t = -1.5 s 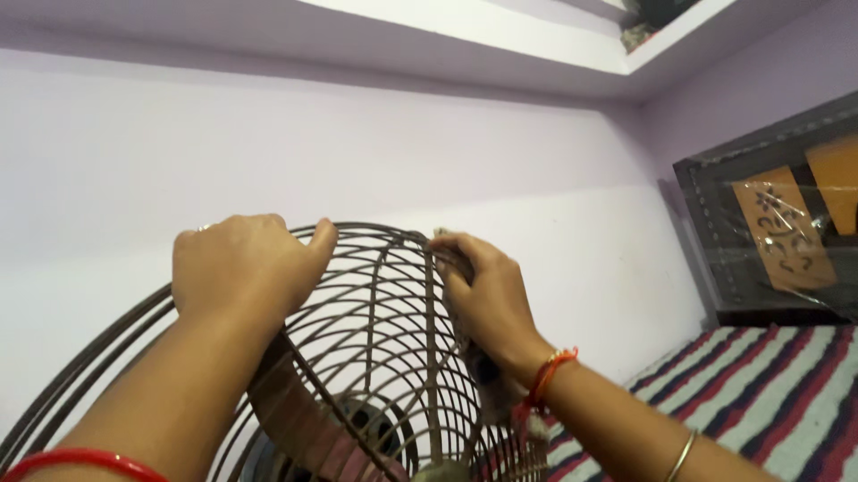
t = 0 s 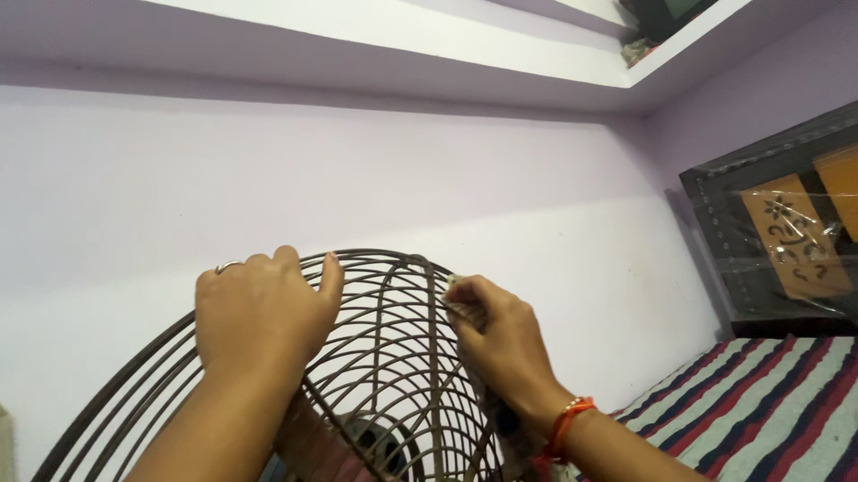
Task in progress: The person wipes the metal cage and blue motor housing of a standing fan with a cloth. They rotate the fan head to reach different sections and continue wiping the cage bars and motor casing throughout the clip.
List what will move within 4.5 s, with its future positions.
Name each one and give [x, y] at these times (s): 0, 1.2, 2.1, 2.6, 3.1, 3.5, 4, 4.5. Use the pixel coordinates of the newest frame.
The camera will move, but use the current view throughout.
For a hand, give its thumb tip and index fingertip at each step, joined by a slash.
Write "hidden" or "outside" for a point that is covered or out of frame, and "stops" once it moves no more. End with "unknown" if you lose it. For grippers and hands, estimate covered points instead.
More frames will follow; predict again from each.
checked cleaning cloth: [480, 355] [462, 320] [506, 343] [483, 356] [461, 343] [460, 343] [513, 377] [476, 372]
standing fan with metal cage: [328, 402] [337, 380] [348, 381] [337, 384] [336, 379] [334, 380] [342, 378] [333, 387]
right hand: [461, 322]/[457, 300] [453, 316]/[451, 286] [500, 335]/[495, 316] [460, 331]/[456, 314] [450, 332]/[446, 316] [449, 332]/[445, 316] [507, 359]/[501, 345] [459, 352]/[452, 332]

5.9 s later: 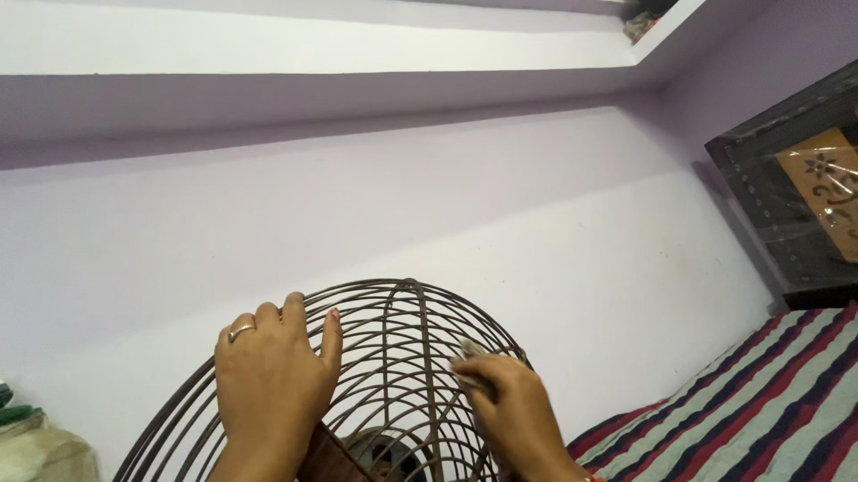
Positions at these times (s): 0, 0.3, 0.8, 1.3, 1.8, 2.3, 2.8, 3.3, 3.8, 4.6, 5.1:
checked cleaning cloth: [475, 386] [485, 400] [505, 433] [482, 452] [505, 455] [486, 456] [487, 460] [473, 462] [487, 481] outside outside
standing fan with metal cage: [349, 408] [346, 420] [347, 433] [347, 447] [343, 444] [344, 445] [343, 446] [345, 443] [343, 451] stops
left hand: [328, 314]/[291, 307] [331, 316]/[292, 307] [331, 321]/[290, 312] [338, 339]/[294, 305] stops
right hand: [465, 387]/[454, 360] [476, 389]/[465, 363] [490, 402]/[477, 377] [465, 404]/[457, 384] [493, 418]/[483, 393] [471, 421]/[460, 399] [475, 424]/[461, 401] [459, 435]/[452, 412] [467, 439]/[456, 418] [474, 461]/[466, 435] [465, 478]/[462, 455]

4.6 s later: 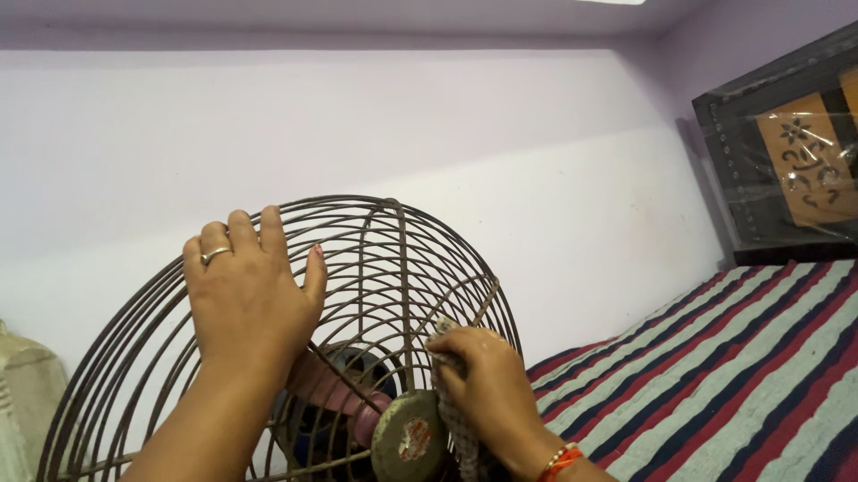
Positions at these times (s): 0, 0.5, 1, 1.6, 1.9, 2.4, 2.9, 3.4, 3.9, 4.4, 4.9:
checked cleaning cloth: [453, 398] [444, 402] [568, 337] [525, 339] [531, 353] [531, 352] [529, 402] [522, 347] [523, 346] [534, 402] [516, 347]
standing fan with metal cage: [314, 359] [312, 357] [347, 289] [343, 296] [340, 302] [350, 304] [359, 303] [357, 305] [348, 306] [354, 307] [347, 310]
left hand: [314, 250]/[263, 209] [312, 250]/[263, 210] [408, 259]/[387, 197] [451, 272]/[435, 228] [466, 281]/[439, 226] stops
right hand: [441, 367]/[435, 345] [431, 380]/[430, 360] [571, 305]/[569, 298] [511, 300]/[501, 300] [513, 315]/[503, 320] [511, 305]/[499, 306] [529, 386]/[522, 378] [511, 310]/[506, 305] [509, 305]/[504, 300] [531, 395]/[530, 387] [503, 311]/[501, 304]

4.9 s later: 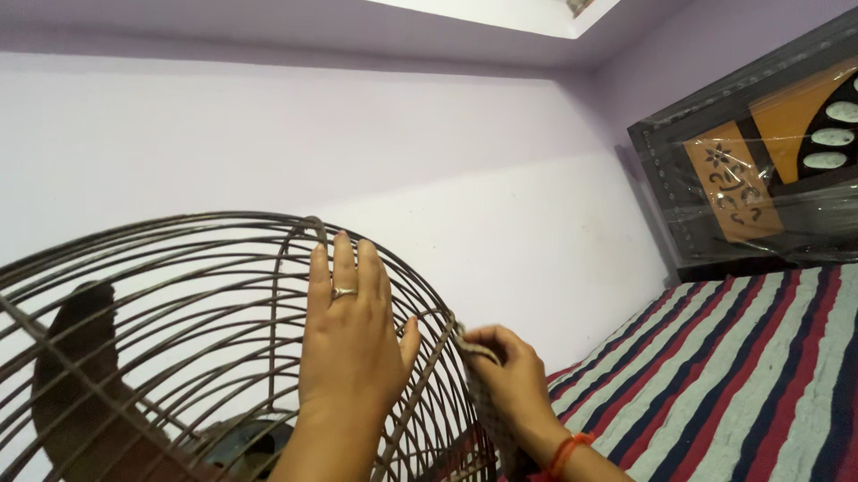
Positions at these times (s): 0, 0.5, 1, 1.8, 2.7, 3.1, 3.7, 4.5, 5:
checked cleaning cloth: [483, 395] [491, 410] [502, 453] [475, 388] [489, 427] [471, 419] [495, 470] [470, 414] [458, 394]
standing fan with metal cage: [248, 367] [250, 372] [263, 365] [251, 372] [248, 370] [251, 387] [243, 410] [237, 381] [242, 380]
right hand: [464, 350]/[461, 341] [477, 368]/[472, 353] [494, 455]/[497, 443] [466, 352]/[465, 321] [490, 424]/[486, 400] [460, 378]/[458, 362] [462, 394]/[464, 389] [465, 368]/[468, 354] [450, 372]/[452, 342]

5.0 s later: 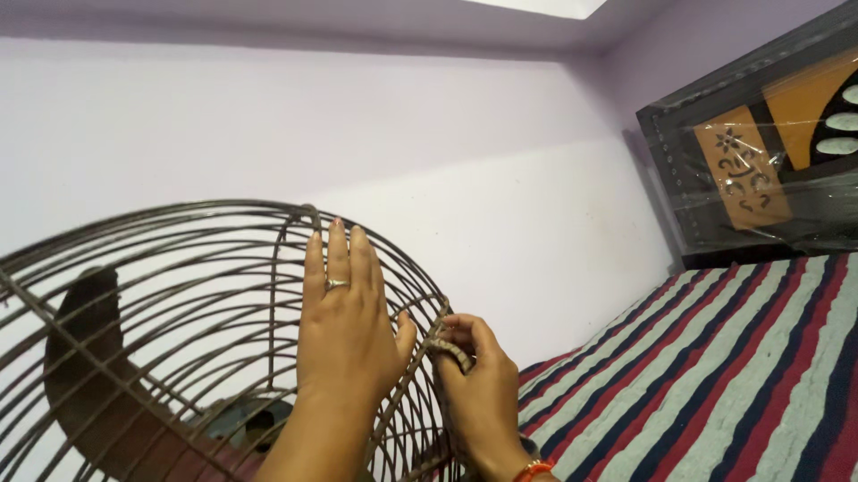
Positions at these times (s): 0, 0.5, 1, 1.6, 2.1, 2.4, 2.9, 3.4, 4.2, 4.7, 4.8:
checked cleaning cloth: [449, 375] [469, 429] [446, 415] [456, 413] [450, 441] [447, 432] [428, 409] [450, 455] [427, 472] outside [424, 480]
standing fan with metal cage: [241, 357] [232, 370] [237, 354] [244, 353] [244, 359] [240, 358] [237, 368] [226, 378] [217, 392] stops
left hand: [405, 312]/[363, 239] [404, 315]/[364, 239] [402, 312]/[363, 237] [403, 315]/[362, 239] [402, 314]/[362, 237] [403, 317]/[362, 238] [401, 319]/[361, 241] [394, 355]/[398, 276] [386, 369]/[389, 303] stops
right hand: [442, 354]/[444, 326] [465, 415]/[468, 395] [438, 413]/[443, 364] [454, 398]/[448, 384] [454, 457]/[441, 429] [430, 397]/[425, 379] [425, 409]/[416, 387] [434, 421]/[423, 397] [417, 475]/[411, 447] [409, 464]/[399, 438] [414, 466]/[401, 444]

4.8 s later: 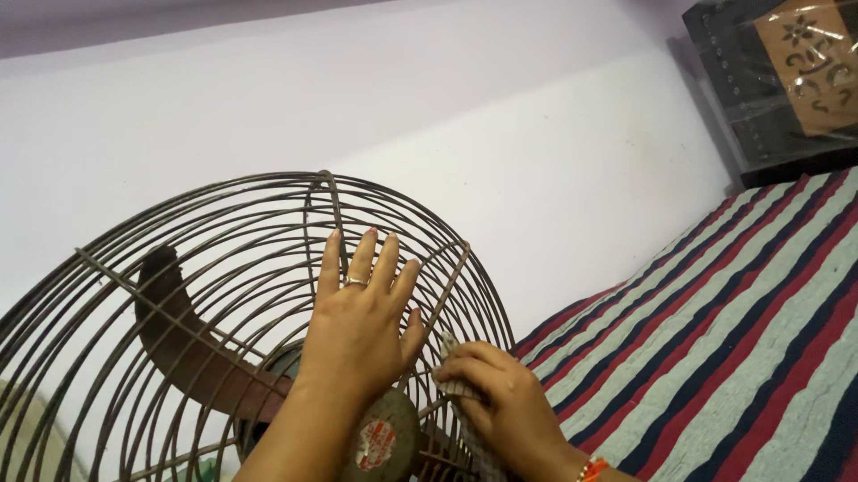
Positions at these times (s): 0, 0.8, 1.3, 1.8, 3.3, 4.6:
checked cleaning cloth: [460, 402] [453, 397] [453, 413] [470, 426] [533, 432] [536, 463]
standing fan with metal cage: [271, 344] [272, 346] [271, 351] [270, 356] [333, 362] [293, 413]
left hand: [416, 313]/[408, 254] [416, 317]/[408, 258] [416, 316]/[408, 258] [419, 323]/[410, 261] [495, 401]/[487, 327] [499, 427]/[485, 334]
right hand: [450, 391]/[437, 373] [449, 392]/[439, 370] [435, 400]/[430, 378] [460, 394]/[451, 390] [538, 380]/[523, 382] [532, 406]/[530, 400]

